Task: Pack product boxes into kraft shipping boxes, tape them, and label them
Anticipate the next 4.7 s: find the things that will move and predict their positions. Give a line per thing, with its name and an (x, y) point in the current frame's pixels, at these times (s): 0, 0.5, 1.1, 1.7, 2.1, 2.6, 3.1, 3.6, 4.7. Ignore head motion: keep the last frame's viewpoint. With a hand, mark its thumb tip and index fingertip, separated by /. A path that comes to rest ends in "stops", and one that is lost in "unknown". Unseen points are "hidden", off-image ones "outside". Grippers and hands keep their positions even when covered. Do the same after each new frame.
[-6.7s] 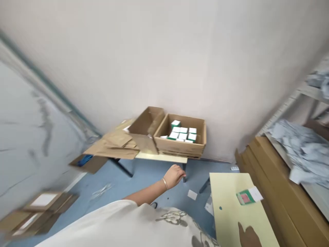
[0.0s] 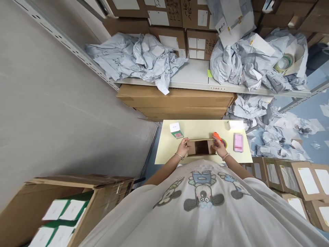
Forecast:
orange and blue tape dispenser: (219, 139) (219, 139) (221, 135) (193, 142) (195, 142) (211, 135) (229, 131) (220, 133) (225, 128)
small kraft shipping box: (200, 148) (201, 146) (202, 144) (203, 148) (204, 145) (205, 141) (212, 139) (211, 140) (209, 138)
right hand: (211, 146)/(211, 136) (209, 152)/(209, 140) (222, 139)/(223, 141) (191, 137)/(201, 139) (196, 136)/(206, 138) (211, 131)/(222, 134) (227, 126)/(237, 130) (219, 127)/(228, 131) (228, 122)/(235, 126)

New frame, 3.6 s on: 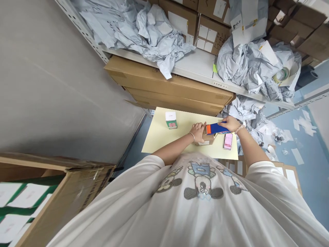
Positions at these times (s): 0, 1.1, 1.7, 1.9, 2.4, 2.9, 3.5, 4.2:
orange and blue tape dispenser: (217, 128) (222, 125) (223, 130) (225, 133) (222, 135) (221, 134) (220, 133) (224, 129)
small kraft shipping box: (205, 135) (203, 133) (196, 132) stops
left hand: (204, 142)/(206, 122) (198, 141)/(198, 121) (205, 128)/(208, 126) (212, 129)/(211, 131) (218, 131)/(215, 134) (218, 130)/(218, 134) (212, 128)/(212, 133) (212, 126)/(208, 130)
right hand: (216, 123)/(224, 128) (227, 119)/(231, 124) (227, 124)/(227, 127) (229, 127)/(221, 128) (227, 129)/(219, 130) (222, 129)/(216, 132) (224, 128)/(221, 130) (229, 125)/(233, 131)

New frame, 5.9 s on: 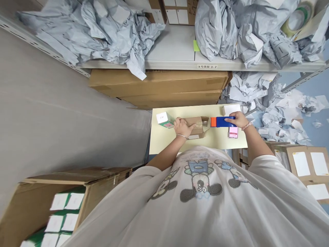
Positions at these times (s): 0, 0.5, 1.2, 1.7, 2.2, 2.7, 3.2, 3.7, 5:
orange and blue tape dispenser: (223, 122) (221, 122) (220, 122) (198, 128) (188, 129) (220, 117) (227, 111) (228, 112) (212, 123)
small kraft shipping box: (193, 128) (192, 127) (190, 126) (198, 134) (201, 132) (202, 126) (203, 126) (203, 126) (193, 129)
left hand: (195, 124)/(188, 123) (204, 134)/(204, 122) (200, 132)/(200, 121) (199, 137)/(196, 128) (197, 134)/(194, 127) (196, 135)/(194, 129) (195, 137)/(193, 130) (196, 138)/(192, 122) (206, 136)/(206, 121)
right hand: (223, 120)/(233, 123) (222, 119)/(234, 121) (222, 118)/(233, 122) (192, 123)/(204, 127) (180, 128)/(193, 124) (217, 115)/(228, 115) (226, 109)/(234, 109) (227, 110)/(236, 110) (210, 117)/(211, 115)

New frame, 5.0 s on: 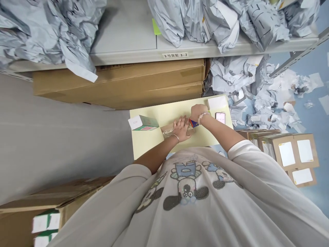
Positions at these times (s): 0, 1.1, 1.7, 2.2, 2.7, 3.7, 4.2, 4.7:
orange and blue tape dispenser: (194, 123) (208, 133) (219, 133) (198, 134) (204, 129) (205, 125) stops
small kraft shipping box: (176, 130) (179, 133) (180, 133) (179, 132) (179, 132) (183, 133) (182, 133) (186, 140)
left hand: (191, 135)/(189, 119) (189, 141)/(194, 125) (189, 141)/(194, 125) (189, 141)/(194, 125) (189, 141)/(194, 126) (181, 134)/(173, 119) (158, 137)/(162, 128) (178, 143)/(167, 131)
right hand: (191, 117)/(193, 113) (208, 130)/(215, 134) (219, 131)/(227, 133) (198, 131)/(200, 131) (206, 128)/(209, 131) (193, 143)/(196, 128) (198, 130)/(198, 131) (205, 130)/(201, 132)

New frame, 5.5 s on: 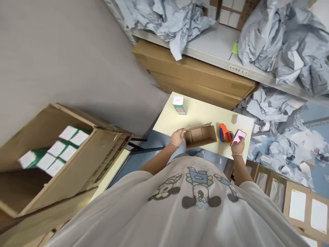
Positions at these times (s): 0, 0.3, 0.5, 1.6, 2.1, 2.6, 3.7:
small kraft shipping box: (200, 136) (185, 137) (143, 160) outside outside outside (131, 199)
bubble-wrapped item: hidden hidden hidden hidden (20, 208) hidden (131, 198)
left hand: (185, 131)/(187, 132) (166, 135)/(168, 137) (114, 168)/(122, 166) outside outside outside (106, 197)/(120, 188)
right hand: (235, 142)/(238, 136) (203, 130)/(208, 123) (158, 152)/(161, 150) unknown

